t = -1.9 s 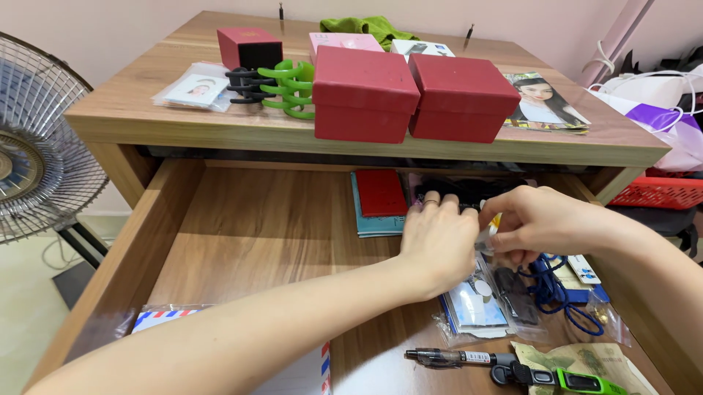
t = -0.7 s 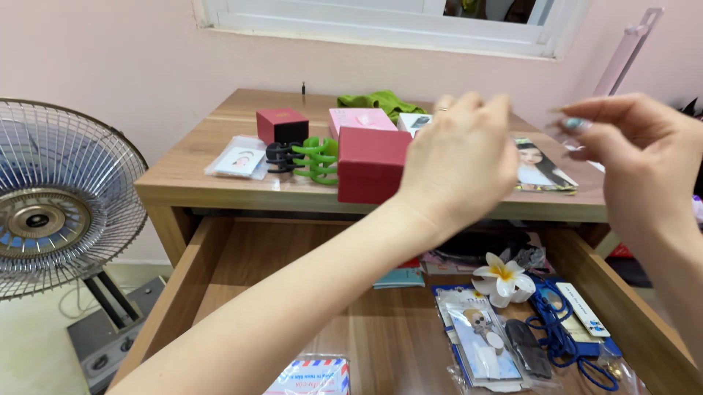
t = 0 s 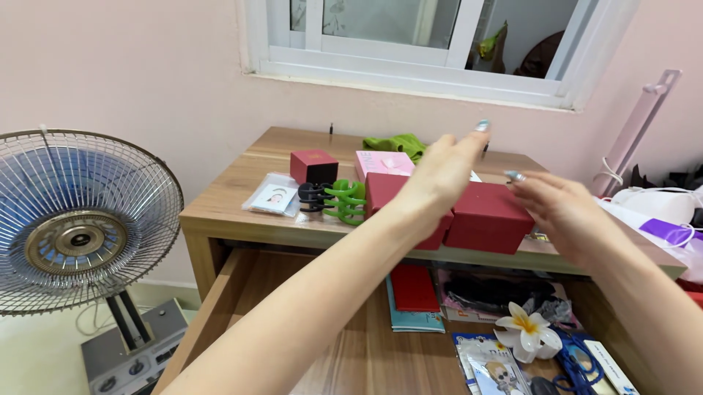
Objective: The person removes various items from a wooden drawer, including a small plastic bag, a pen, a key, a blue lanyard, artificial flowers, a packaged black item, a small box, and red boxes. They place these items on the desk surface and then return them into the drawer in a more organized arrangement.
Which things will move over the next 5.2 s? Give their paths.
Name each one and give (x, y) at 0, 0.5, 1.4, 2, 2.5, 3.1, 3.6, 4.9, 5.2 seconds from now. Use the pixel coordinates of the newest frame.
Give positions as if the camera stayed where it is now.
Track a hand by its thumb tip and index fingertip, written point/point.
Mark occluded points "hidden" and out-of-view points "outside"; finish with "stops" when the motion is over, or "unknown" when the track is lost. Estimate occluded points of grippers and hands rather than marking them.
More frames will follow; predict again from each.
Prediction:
large red gift box: (487, 216) (487, 217) (526, 197) (540, 245) (507, 319) (430, 330) (372, 310) (381, 342) (381, 342)
left hand: (483, 123)/(469, 147) (506, 122)/(506, 137) (545, 146)/(497, 152) (538, 243)/(477, 180) (512, 365)/(453, 263) (427, 376)/(413, 276) (360, 347)/(351, 266) (436, 309)/(439, 266) (444, 245)/(433, 189)
right hand: (517, 183)/(510, 176) (497, 195)/(483, 199) (545, 185)/(544, 161) (570, 234)/(548, 216) (520, 294)/(497, 277) (434, 302)/(427, 286) (390, 299)/(394, 279) (433, 276)/(422, 253) (484, 198)/(477, 184)

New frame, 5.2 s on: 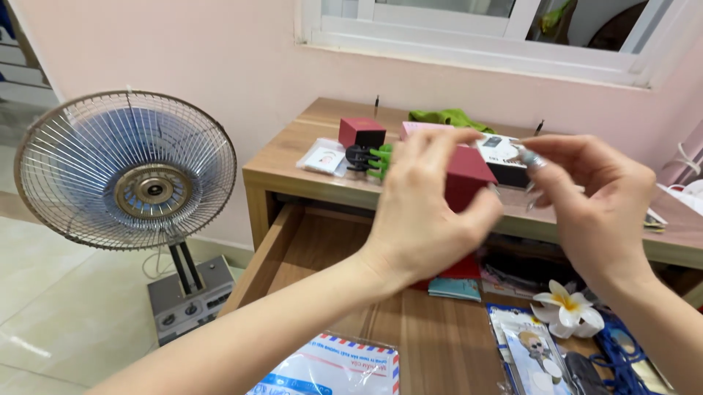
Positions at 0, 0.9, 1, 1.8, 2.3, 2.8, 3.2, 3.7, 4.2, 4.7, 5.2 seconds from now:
large red gift box: (428, 276) (428, 276) (428, 276) (428, 276) (428, 276) (428, 276) (428, 276) (428, 276) (373, 267) (379, 266) (386, 264)
large red gift box: (461, 178) (449, 176) (454, 181) (463, 186) (458, 191) (410, 237) (381, 268) (357, 264) (344, 253) (342, 256) (349, 254)
left hand: (488, 192)/(482, 142) (448, 166)/(416, 142) (443, 173)/(413, 150) (460, 189)/(420, 163) (438, 173)/(410, 162) (378, 204)/(363, 204) (349, 228)/(349, 240) (337, 225)/(326, 236) (321, 216)/(311, 225) (323, 214)/(311, 224) (331, 218)/(310, 216)
right hand: (531, 160)/(525, 146) (477, 168)/(466, 158) (482, 173)/(469, 163) (491, 190)/(491, 172) (486, 212)/(502, 181) (437, 268)/(450, 211) (410, 302)/(415, 239) (374, 284)/(385, 239) (368, 298)/(375, 237) (381, 288)/(385, 243) (401, 287)/(394, 252)

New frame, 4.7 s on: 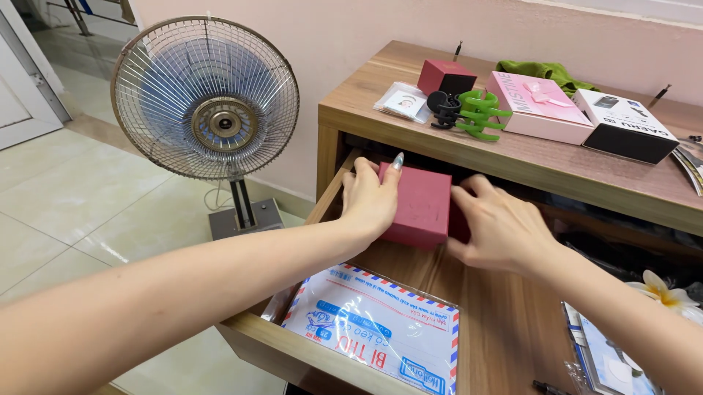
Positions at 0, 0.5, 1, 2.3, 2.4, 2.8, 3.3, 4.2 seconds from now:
large red gift box: (461, 219) (463, 220) (475, 221) (517, 229) stops
large red gift box: (416, 205) (420, 206) (428, 216) (445, 191) stops
left hand: (397, 162)/(379, 172) (401, 168)/(377, 164) (434, 197)/(401, 175) (541, 202)/(549, 182) (572, 170)/(588, 135) (637, 48)/(632, 24) (690, 85)/(620, 103) (587, 99)/(542, 89)
right hand: (446, 247)/(454, 202) (466, 249)/(462, 213) (467, 245)/(478, 196) (574, 177)/(546, 140) (601, 136)/(599, 91) outside (663, 124)/(642, 140) (565, 128)/(593, 96)

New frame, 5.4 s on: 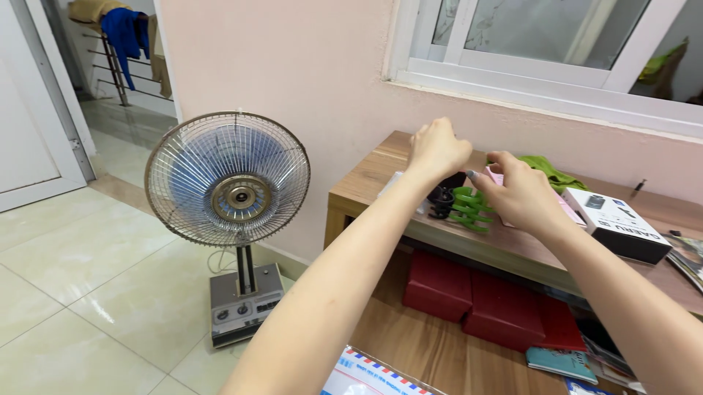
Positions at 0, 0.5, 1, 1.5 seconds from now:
small red and black box: (456, 179) (447, 169) (488, 138) (570, 193)
left hand: (459, 144)/(452, 136) (444, 178)/(433, 163) (495, 150)/(474, 115) (571, 206)/(552, 157)
right hand: (475, 175)/(489, 157) (463, 177)/(470, 163) (511, 157)/(523, 127) (586, 215)/(596, 169)

